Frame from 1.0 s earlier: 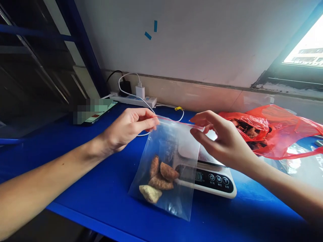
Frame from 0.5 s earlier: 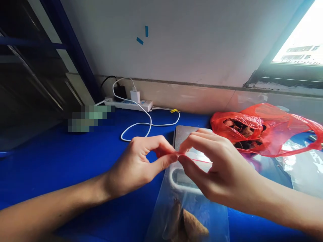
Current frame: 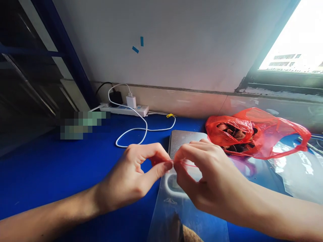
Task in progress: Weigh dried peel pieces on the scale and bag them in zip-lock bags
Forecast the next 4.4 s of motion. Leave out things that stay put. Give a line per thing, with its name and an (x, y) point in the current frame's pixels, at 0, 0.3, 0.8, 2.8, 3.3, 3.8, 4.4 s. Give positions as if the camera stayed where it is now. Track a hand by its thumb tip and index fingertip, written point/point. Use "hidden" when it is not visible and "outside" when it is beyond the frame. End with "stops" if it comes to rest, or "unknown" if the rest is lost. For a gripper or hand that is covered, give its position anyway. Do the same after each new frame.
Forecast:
clear zip-lock bag of dried peel: (188, 214) (160, 182) (122, 132) (116, 134) stops
left hand: (171, 161)/(171, 171) (149, 134)/(146, 138) (110, 105)/(108, 105) unknown
right hand: (181, 171)/(181, 177) (188, 144)/(187, 148) (201, 118)/(198, 113) (226, 130)/(215, 129) (223, 128)/(220, 129) (231, 126)/(234, 134) (248, 138)/(245, 133)

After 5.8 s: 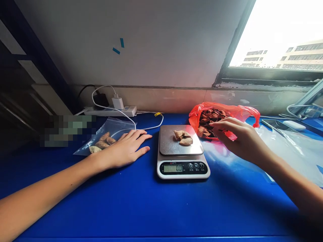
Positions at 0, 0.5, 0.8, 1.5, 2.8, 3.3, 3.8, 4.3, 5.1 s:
pale split dried peel: (183, 138) (183, 138) (183, 138) (183, 138) (160, 141) (149, 130) (151, 133) (155, 141) (161, 142)
left hand: (148, 147)/(151, 138) (149, 147)/(152, 137) (148, 147)/(152, 138) (154, 125)/(153, 123) (151, 141)/(160, 135) (148, 131)/(152, 128) (147, 132)/(152, 128) (152, 139)/(156, 131) (157, 139)/(163, 134)
right hand: (216, 131)/(210, 130) (207, 134)/(198, 134) (210, 131)/(206, 133) (212, 132)/(211, 131) (216, 184)/(198, 171) (212, 182)/(204, 179) (211, 179)/(204, 179) (222, 183)/(203, 173) (222, 174)/(204, 161)

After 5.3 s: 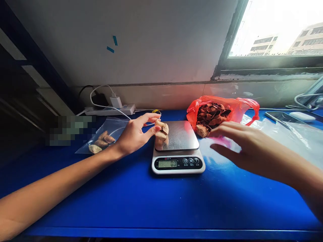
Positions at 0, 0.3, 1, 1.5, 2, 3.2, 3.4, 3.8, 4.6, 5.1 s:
large brown dried peel: (201, 131) (202, 130) (196, 133) (186, 137) stops
left hand: (161, 127)/(159, 117) (154, 134)/(155, 127) (136, 147)/(139, 134) (137, 147)/(139, 134) (137, 147)/(139, 134) (137, 147)/(141, 135) (137, 147)/(140, 134) stops
right hand: (211, 145)/(207, 140) (202, 134)/(200, 126) (200, 140)/(202, 129) (199, 138)/(199, 135) (202, 134)/(204, 133) unknown

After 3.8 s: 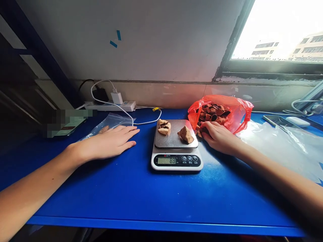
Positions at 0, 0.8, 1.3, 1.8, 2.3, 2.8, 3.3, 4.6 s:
long flat dried peel: hidden hidden hidden (217, 121) (214, 123) (236, 110) (232, 107) (222, 122)
right hand: (202, 132)/(201, 133) (207, 127)/(204, 131) (212, 126)/(210, 128) (220, 123)/(213, 123) (216, 123)/(215, 125) (240, 108)/(239, 103) (232, 109)/(231, 109) (226, 119)/(225, 117)

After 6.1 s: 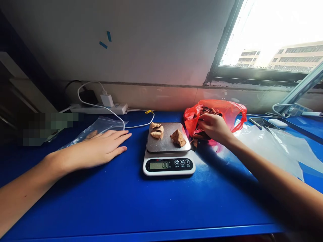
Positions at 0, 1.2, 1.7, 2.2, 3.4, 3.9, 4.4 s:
small dark dried peel: hidden hidden (204, 124) (207, 121) (171, 139) (164, 140) (164, 140)
right hand: (200, 123)/(197, 126) (197, 124)/(195, 129) (203, 122)/(202, 123) (208, 123)/(206, 122) (176, 146)/(169, 144) (240, 118)/(238, 115) (261, 127)/(279, 132)

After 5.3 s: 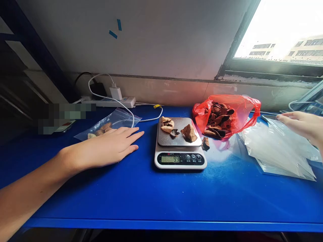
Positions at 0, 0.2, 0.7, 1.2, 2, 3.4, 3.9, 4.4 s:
tiny dried peel scrap: hidden hidden hidden hidden (218, 120) (181, 137) stops

